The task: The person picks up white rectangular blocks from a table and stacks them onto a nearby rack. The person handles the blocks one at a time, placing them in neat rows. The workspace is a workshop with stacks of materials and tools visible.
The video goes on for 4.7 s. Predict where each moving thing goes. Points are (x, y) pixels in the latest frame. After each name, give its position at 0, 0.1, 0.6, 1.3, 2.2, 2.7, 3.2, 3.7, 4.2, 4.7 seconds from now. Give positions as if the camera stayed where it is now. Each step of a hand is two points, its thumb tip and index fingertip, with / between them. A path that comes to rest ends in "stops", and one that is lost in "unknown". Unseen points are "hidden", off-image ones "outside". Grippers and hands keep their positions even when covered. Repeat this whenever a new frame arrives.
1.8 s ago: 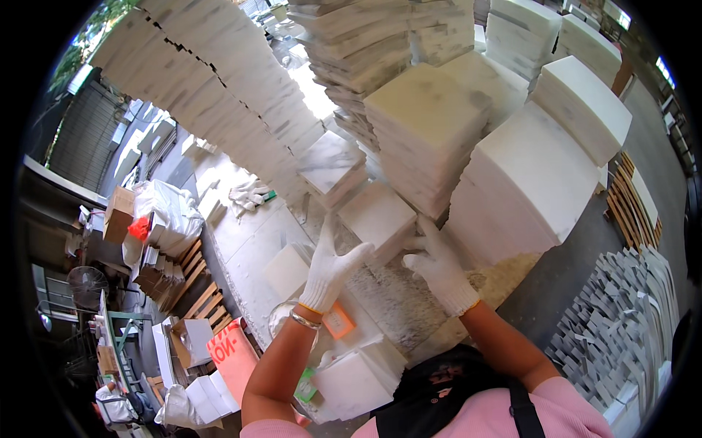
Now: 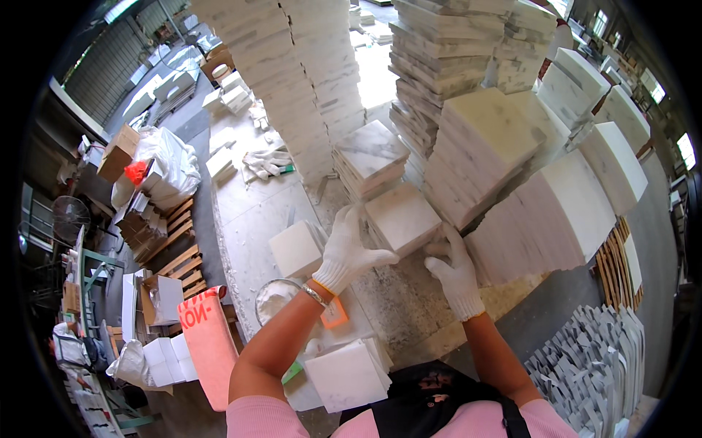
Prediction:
bundle of white square marble tiles: (347, 376) (347, 376) (347, 376) (347, 376) (346, 376) (333, 378) (328, 400) (455, 363) (436, 328) (434, 324)
left hand: (393, 257)/(359, 200) (394, 258)/(358, 197) (359, 267)/(342, 229) (281, 372)/(293, 352) (319, 366)/(336, 348) (336, 379)/(342, 356) (322, 412)/(308, 375) (455, 384)/(422, 346) (435, 340)/(404, 309) (433, 332)/(390, 310)
right hand: (432, 263)/(442, 227) (431, 264)/(442, 227) (442, 281)/(451, 247) (405, 339)/(395, 314) (359, 369)/(358, 338) (346, 387)/(355, 343) (332, 417)/(336, 362) (451, 383)/(456, 320) (439, 337)/(440, 294) (432, 331)/(438, 292)

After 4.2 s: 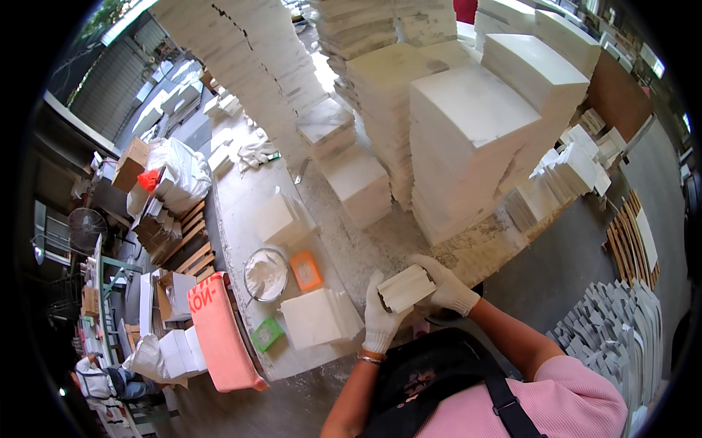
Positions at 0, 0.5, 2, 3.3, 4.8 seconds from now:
bundle of white square marble tiles: (406, 288) (407, 286) (398, 273) (401, 237) (402, 236)
left hand: (413, 306)/(379, 273) (411, 298)/(366, 274) (406, 293)/(381, 274) (390, 248)/(395, 242) (403, 257)/(379, 214)
right hand: (414, 301)/(413, 256) (411, 297)/(414, 257) (414, 291)/(400, 253) (434, 279)/(426, 269) (433, 277)/(426, 267)

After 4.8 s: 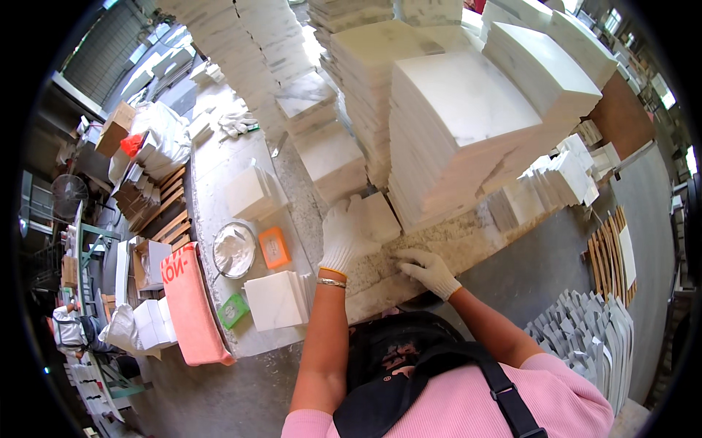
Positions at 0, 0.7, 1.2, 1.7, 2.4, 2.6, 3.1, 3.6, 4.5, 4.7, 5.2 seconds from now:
bundle of white square marble tiles: (273, 300) (273, 300) (273, 300) (273, 300) (274, 302) (262, 307) (365, 302) (380, 290) (376, 285) (377, 281) (359, 262)
left hand: (375, 243)/(354, 195) (373, 243)/(354, 197) (318, 313)/(291, 269) (253, 301)/(258, 291) (274, 305)/(281, 291) (265, 312)/(263, 292) (370, 325)/(336, 281) (380, 301)/(357, 269) (381, 297)/(351, 265) (382, 299)/(357, 269) (344, 267)/(346, 249)
right hand: (404, 267)/(397, 255) (404, 266)/(398, 257) (402, 266)/(397, 257) (309, 290)/(315, 276) (289, 317)/(297, 277) (279, 326)/(288, 277) (376, 323)/(387, 256) (387, 298)/(392, 256) (384, 296)/(386, 258) (385, 304)/(384, 261) (412, 257)/(396, 235)

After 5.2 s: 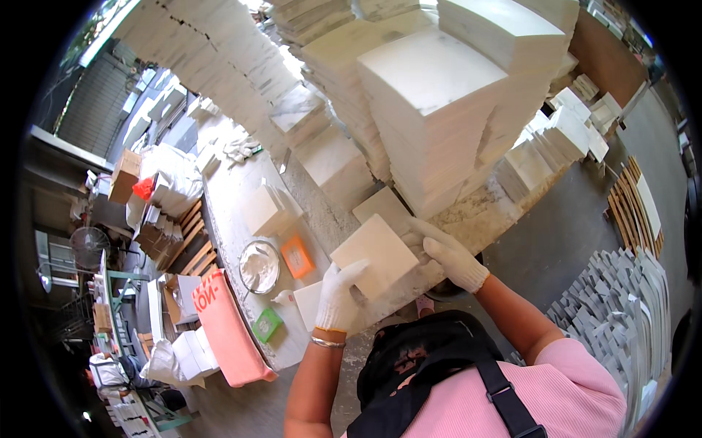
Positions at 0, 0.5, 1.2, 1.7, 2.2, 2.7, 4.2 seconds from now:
bundle of white square marble tiles: (374, 256) (374, 213) (375, 215) (381, 215) (380, 209) stops
left hand: (363, 264)/(363, 247) (350, 221)/(359, 216) (357, 214)/(364, 213) (370, 229)/(364, 217) (331, 213)/(336, 226) (345, 220)/(364, 212) (351, 219)/(367, 215)
right hand: (426, 243)/(409, 224) (424, 264)/(419, 249) (416, 258)/(416, 235) (419, 257)/(415, 237) (425, 259)/(423, 237) (417, 257)/(421, 226) (414, 262)/(422, 225)

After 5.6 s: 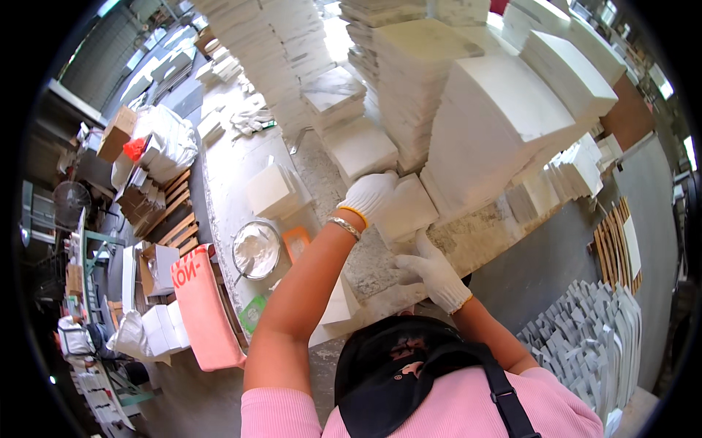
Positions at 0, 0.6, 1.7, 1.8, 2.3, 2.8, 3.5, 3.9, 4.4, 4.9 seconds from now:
bundle of white square marble tiles: (339, 301) (339, 301) (339, 301) (339, 301) (339, 301) (322, 301) (319, 301) (321, 306) (310, 299) (305, 310)
left hand: (394, 189)/(387, 188) (400, 192)/(390, 191) (415, 225)/(398, 169) (415, 226)/(398, 170) (335, 250)/(312, 213) (315, 293)/(308, 285) (321, 298)/(315, 287) (326, 318)/(313, 291) (329, 324)/(293, 288) (327, 324)/(287, 294)
right hand: (400, 257)/(412, 223) (398, 258)/(408, 229) (421, 253)/(430, 225) (421, 253)/(431, 225) (411, 275)/(411, 259) (346, 291)/(356, 276) (332, 300)/(330, 283) (343, 317)/(334, 283) (342, 316)/(318, 274) (335, 316)/(309, 278)

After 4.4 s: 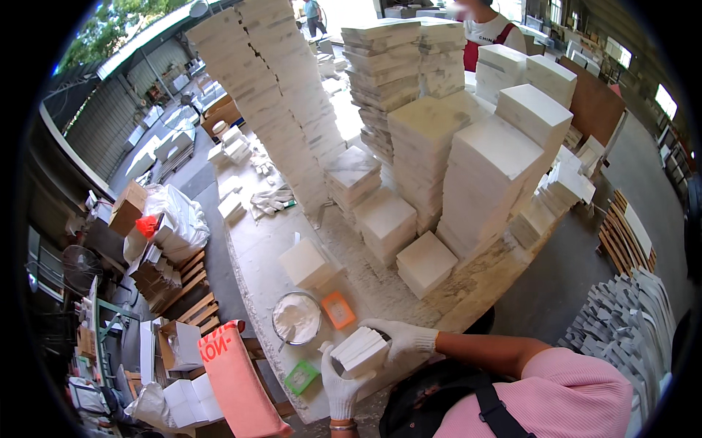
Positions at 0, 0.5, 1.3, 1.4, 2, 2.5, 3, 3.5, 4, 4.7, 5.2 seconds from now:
bundle of white square marble tiles: (359, 351) (355, 363) (356, 363) (355, 363) (357, 361) (383, 345) (413, 261) (427, 246) (432, 247) (433, 248) (443, 246)
left hand: (376, 374)/(336, 348) (375, 375)/(331, 355) (386, 366)/(335, 355) (385, 366)/(335, 354) (375, 372)/(349, 355) (387, 374)/(369, 340) (383, 276)/(390, 272) (393, 267)/(392, 259) (392, 262)/(394, 258) (393, 266)/(396, 263) (402, 256)/(390, 272)
right hand: (388, 365)/(359, 332) (381, 366)/(351, 336) (378, 364)/(363, 328) (378, 365)/(363, 329) (376, 369)/(359, 337) (398, 362)/(387, 325) (449, 261)/(448, 238) (438, 323)/(438, 307) (439, 320)/(435, 303) stops

